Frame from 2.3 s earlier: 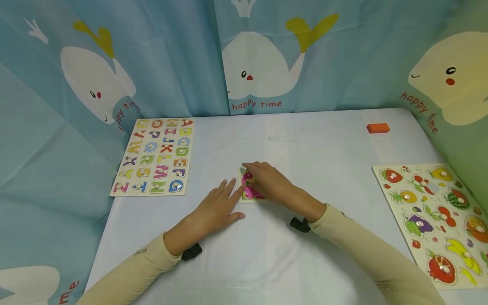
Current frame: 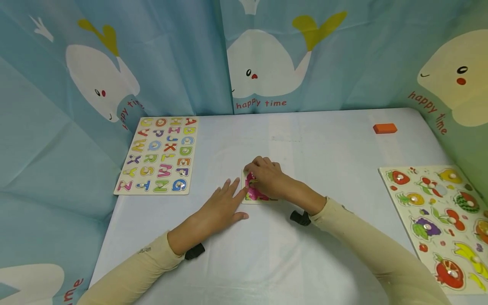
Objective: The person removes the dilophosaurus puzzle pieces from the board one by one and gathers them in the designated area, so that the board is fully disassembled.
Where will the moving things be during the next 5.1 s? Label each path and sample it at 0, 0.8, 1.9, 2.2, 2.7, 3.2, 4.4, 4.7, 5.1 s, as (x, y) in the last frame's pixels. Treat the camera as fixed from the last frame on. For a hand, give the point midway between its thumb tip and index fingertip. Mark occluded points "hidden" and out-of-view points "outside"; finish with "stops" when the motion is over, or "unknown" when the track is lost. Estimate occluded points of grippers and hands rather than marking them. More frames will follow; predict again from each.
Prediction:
pink dinosaur head puzzle piece: (249, 175) (250, 175) (267, 166) (291, 161) (303, 165) stops
right hand: (256, 180) (257, 179) (276, 163) (300, 158) (313, 161) (312, 163) (267, 176) stops

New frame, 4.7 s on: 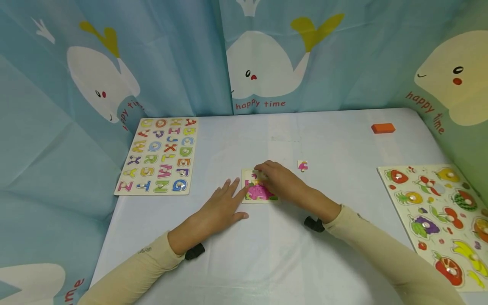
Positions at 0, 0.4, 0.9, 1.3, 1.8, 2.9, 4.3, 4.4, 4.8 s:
white puzzle piece with pink tab: (258, 175) (258, 175) (258, 176) (258, 175) (258, 175) (259, 175) (323, 161) stops
right hand: (267, 178) (268, 178) (268, 178) (267, 179) (267, 179) (268, 178) (337, 159) stops

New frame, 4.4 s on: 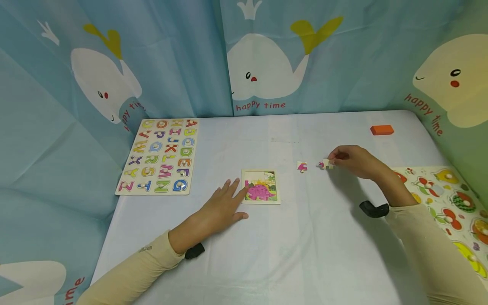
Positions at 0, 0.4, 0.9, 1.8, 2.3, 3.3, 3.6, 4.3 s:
right hand: (339, 162) (336, 164) (327, 159) (276, 176) stops

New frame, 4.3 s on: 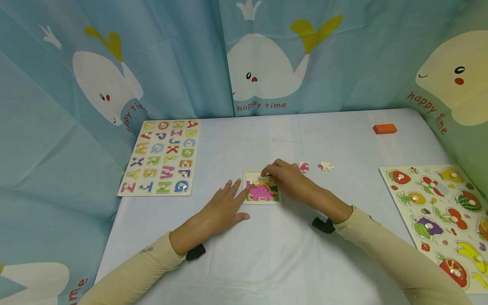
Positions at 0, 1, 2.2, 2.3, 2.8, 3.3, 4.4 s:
green foliage corner puzzle piece: (271, 177) (338, 160) (348, 168) stops
right hand: (276, 179) (351, 157) (345, 154) (334, 153) (273, 176) (263, 186) (262, 187)

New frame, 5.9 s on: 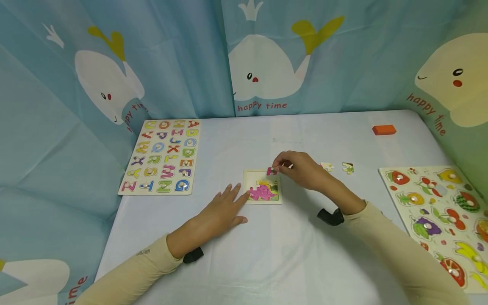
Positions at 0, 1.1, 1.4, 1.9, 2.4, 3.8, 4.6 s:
pink dinosaur neck puzzle piece: (272, 171) (306, 181) stops
right hand: (285, 170) (316, 179) (316, 178) (291, 177) (272, 184) (272, 184) (280, 176)

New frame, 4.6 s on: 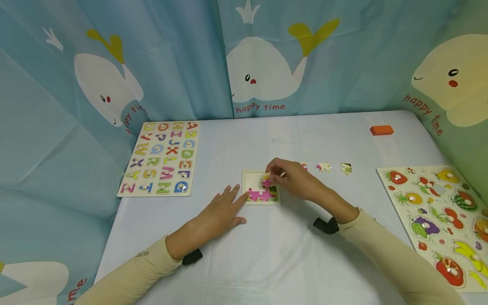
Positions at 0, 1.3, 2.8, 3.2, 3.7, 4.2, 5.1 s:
pink and yellow puzzle piece: (268, 180) (325, 182) stops
green and yellow puzzle piece: (272, 189) (272, 189) (271, 187) (271, 186) (271, 187) (271, 187) (333, 168)
right hand: (278, 176) (335, 179) (282, 188) (282, 189) (283, 189) (284, 188) (348, 169)

